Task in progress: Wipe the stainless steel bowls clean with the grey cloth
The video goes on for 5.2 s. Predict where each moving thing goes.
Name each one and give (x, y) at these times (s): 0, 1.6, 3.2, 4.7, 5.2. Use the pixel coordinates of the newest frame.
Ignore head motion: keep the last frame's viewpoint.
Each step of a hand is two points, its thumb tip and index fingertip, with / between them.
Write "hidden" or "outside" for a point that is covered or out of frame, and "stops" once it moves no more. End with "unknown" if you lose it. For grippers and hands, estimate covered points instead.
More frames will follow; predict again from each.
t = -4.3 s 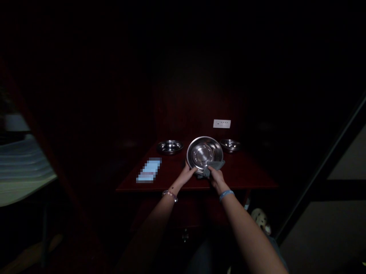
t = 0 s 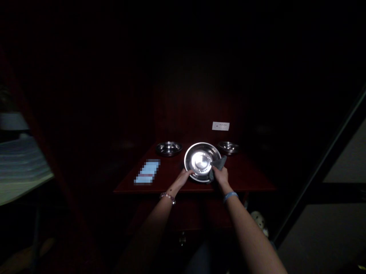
left hand: (193, 172)/(195, 167) (193, 171)/(195, 167) (192, 166)/(193, 162) (197, 168)/(190, 157) unknown

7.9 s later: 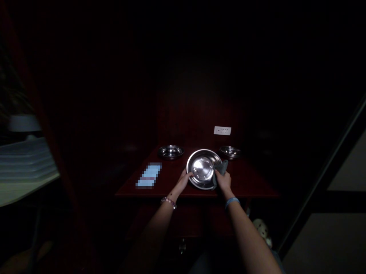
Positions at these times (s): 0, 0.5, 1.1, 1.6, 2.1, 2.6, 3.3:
large stainless steel bowl: (204, 169) (206, 168) (207, 165) stops

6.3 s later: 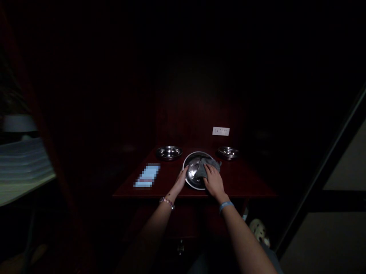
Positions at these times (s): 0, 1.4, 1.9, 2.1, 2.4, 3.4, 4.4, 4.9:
grey cloth: (208, 167) (214, 171) (204, 169) (198, 172) (204, 169) (193, 178) (210, 170) (198, 170)
right hand: (205, 177)/(205, 164) (204, 174)/(206, 177) (196, 177)/(196, 166) (192, 178)/(190, 170) (198, 177)/(197, 166) (190, 180)/(190, 181) (203, 177)/(206, 168) (194, 180)/(190, 168)

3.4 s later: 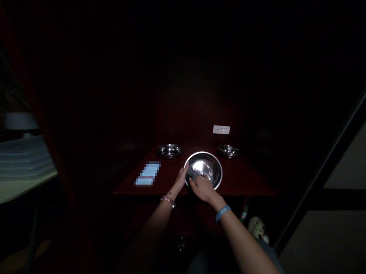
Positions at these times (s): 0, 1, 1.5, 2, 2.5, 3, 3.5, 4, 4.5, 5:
grey cloth: (193, 177) (211, 169) (199, 169) (198, 179) (211, 167) (198, 168) (196, 173) (208, 168) (202, 170) (195, 173)
right hand: (190, 178)/(190, 179) (203, 175)/(206, 166) (195, 178)/(190, 167) (200, 175)/(199, 179) (204, 174)/(207, 166) (193, 177)/(190, 166) (190, 178)/(188, 170) (203, 174)/(206, 164) unknown

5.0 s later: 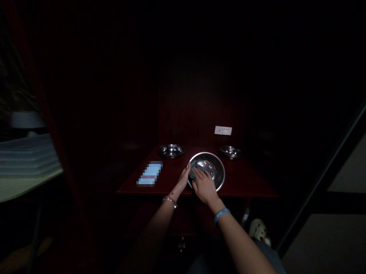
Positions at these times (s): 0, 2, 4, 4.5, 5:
large stainless steel bowl: (206, 172) (204, 172) hidden (191, 162) (192, 162)
grey cloth: (197, 174) hidden (209, 169) (205, 165) (204, 171)

